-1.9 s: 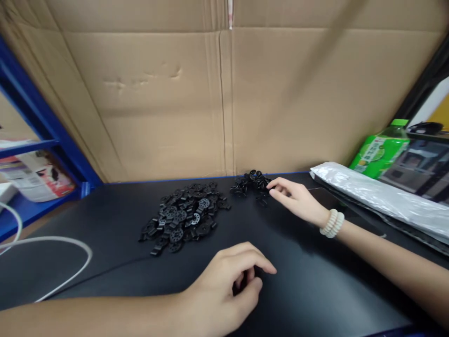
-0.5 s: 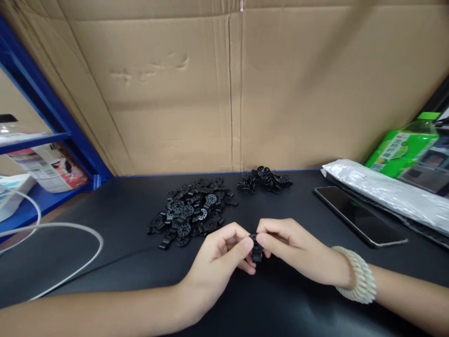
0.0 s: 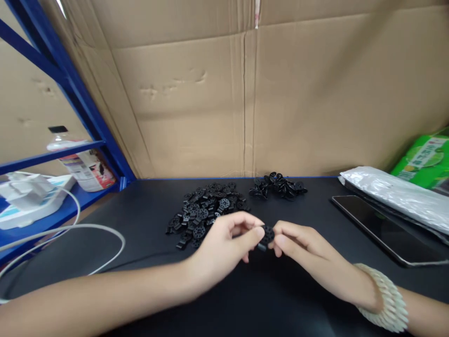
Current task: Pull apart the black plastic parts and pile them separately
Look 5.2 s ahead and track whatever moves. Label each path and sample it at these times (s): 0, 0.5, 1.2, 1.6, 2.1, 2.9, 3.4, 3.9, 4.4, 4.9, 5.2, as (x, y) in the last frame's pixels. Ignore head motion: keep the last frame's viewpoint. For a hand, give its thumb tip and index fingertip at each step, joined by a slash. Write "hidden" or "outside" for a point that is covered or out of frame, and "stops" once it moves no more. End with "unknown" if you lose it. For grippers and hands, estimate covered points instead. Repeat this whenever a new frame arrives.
black plastic clip: (266, 237) (217, 186) hidden hidden hidden hidden hidden hidden hidden hidden hidden
black plastic clip: hidden hidden hidden hidden hidden (304, 174) (268, 227) (267, 247) stops
left hand: (268, 229)/(267, 232) (223, 193)/(228, 190) (278, 292)/(291, 282) (275, 289)/(290, 283) (274, 289)/(289, 284) (274, 286)/(290, 283) (268, 258)/(261, 216) (266, 245)/(266, 232) (265, 238)/(264, 229) stops
right hand: (272, 235)/(281, 256) (288, 205)/(286, 220) (350, 212)/(351, 191) (351, 214)/(345, 186) (318, 186)/(321, 182) (306, 168)/(310, 171) (266, 221)/(268, 227) (266, 234)/(270, 248) (266, 239)/(272, 251) stops

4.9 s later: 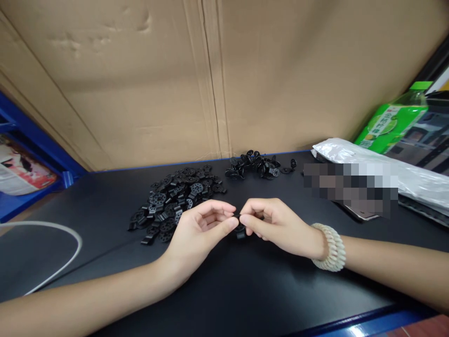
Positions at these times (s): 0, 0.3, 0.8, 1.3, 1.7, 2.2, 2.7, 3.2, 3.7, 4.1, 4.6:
black plastic clip: (240, 227) (239, 229) (237, 233) (188, 194) (188, 192) hidden hidden hidden hidden hidden hidden
black plastic clip: hidden hidden hidden hidden hidden (281, 171) (251, 184) (265, 182) (249, 224) (239, 229) (238, 230)
left hand: (239, 220)/(235, 213) (239, 220)/(234, 215) (238, 223)/(233, 216) (183, 196)/(186, 195) (210, 227)/(223, 222) (245, 263)/(261, 262) (245, 236)/(247, 217) (244, 235)/(245, 219) (248, 220)/(246, 215) (240, 221)/(235, 218) (240, 222)/(238, 217)
right hand: (240, 220)/(247, 231) (238, 222)/(245, 232) (233, 226)/(249, 235) (241, 208)/(240, 228) (260, 173)/(258, 185) (277, 172)/(275, 170) (262, 178)/(255, 180) (263, 170)/(266, 173) (244, 211)/(244, 213) (237, 217)/(245, 222) (238, 217)/(251, 232)

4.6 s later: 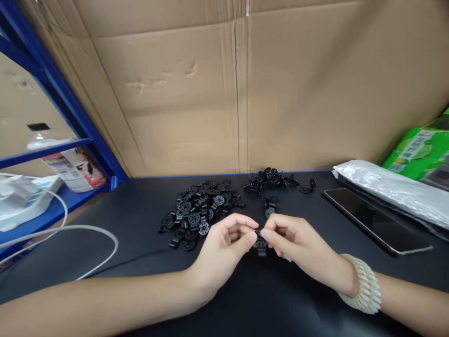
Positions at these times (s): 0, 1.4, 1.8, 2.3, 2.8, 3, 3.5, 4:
black plastic clip: (260, 242) (221, 233) stops
black plastic clip: hidden (271, 212) (271, 210) (269, 222) (260, 234) (264, 237) (271, 251) (207, 208)
left hand: (262, 235)/(260, 230) (269, 296)/(281, 303) (275, 308)/(295, 326) (272, 243)/(271, 241) (261, 229)/(257, 243) (264, 232)/(259, 247) (269, 243)/(266, 255) (211, 203)/(215, 204)
right hand: (261, 230)/(272, 247) (275, 207)/(274, 203) (274, 209)/(276, 209) (278, 233)/(276, 237) (272, 253)/(276, 259) (270, 244)/(272, 239) (267, 237)/(291, 260) (269, 230)/(272, 256)

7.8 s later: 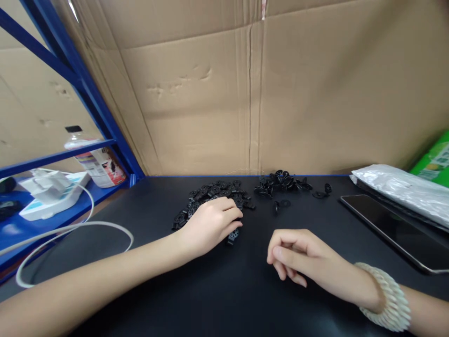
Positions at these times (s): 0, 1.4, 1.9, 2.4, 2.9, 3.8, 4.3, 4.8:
black plastic clip: (281, 206) (278, 254) (271, 232) (271, 237) (275, 245) (276, 260) (230, 201) hidden
left hand: (242, 221)/(244, 221) (278, 250)/(266, 245) (266, 233)/(260, 232) (270, 235)/(271, 237) (281, 248)/(274, 247) (285, 254)/(269, 258) (234, 201)/(238, 204) (269, 271)/(306, 283)
right hand: (269, 249)/(273, 268) (281, 230)/(284, 235) (279, 245)/(278, 234) (270, 253)/(280, 259) (271, 243)/(282, 249) (272, 246)/(291, 267) (295, 198)/(292, 216) (338, 171)/(337, 172)

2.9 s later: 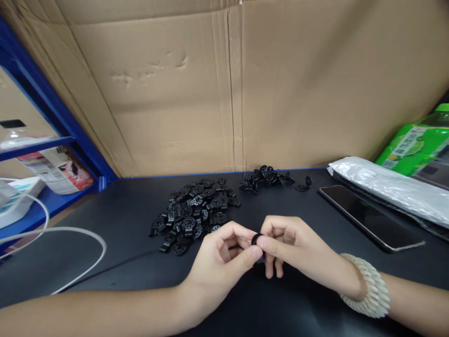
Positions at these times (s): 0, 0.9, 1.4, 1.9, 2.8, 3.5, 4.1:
black plastic clip: (258, 245) (258, 261) (212, 201) hidden hidden hidden hidden
black plastic clip: (304, 184) (304, 184) (304, 184) (304, 184) (254, 229) (258, 253) (259, 257)
left hand: (264, 248)/(258, 247) (268, 253)/(253, 258) (216, 201)/(221, 204) (253, 272)/(289, 280) (260, 240)/(257, 241) (255, 241)/(252, 268) (255, 243)/(250, 269)
right hand: (254, 244)/(266, 248) (255, 246)/(275, 266) (277, 194)/(275, 213) (317, 165)/(316, 167) (268, 227)/(261, 239) (256, 242)/(268, 251) (259, 245)/(277, 260)

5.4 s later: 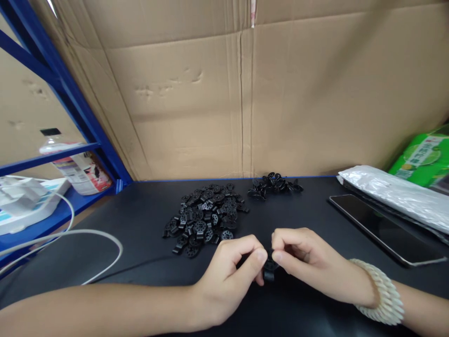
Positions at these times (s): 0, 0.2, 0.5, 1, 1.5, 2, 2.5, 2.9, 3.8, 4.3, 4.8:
black plastic clip: (270, 265) (268, 260) (228, 215) hidden hidden hidden hidden hidden hidden hidden hidden
black plastic clip: hidden hidden hidden hidden (293, 185) (287, 193) (270, 240) (269, 246) (272, 258) (271, 259) (210, 201)
left hand: (265, 250)/(262, 281) (266, 243)/(264, 261) (229, 207)/(232, 212) (265, 270)/(283, 266) (268, 277)/(289, 281) (269, 243)/(272, 242) (264, 237)/(266, 245) (264, 247)/(262, 258) (269, 246)/(264, 264) (269, 247)/(267, 265) (212, 203)/(215, 207)
right hand: (269, 252)/(288, 265) (268, 246)/(283, 262) (272, 225)/(273, 246) (296, 189)/(294, 198) (307, 192)/(297, 190) (293, 198)/(291, 194) (278, 239)/(277, 234) (267, 248)/(266, 247) (268, 245)/(279, 260) (267, 245)/(282, 263) (269, 227)/(267, 251)

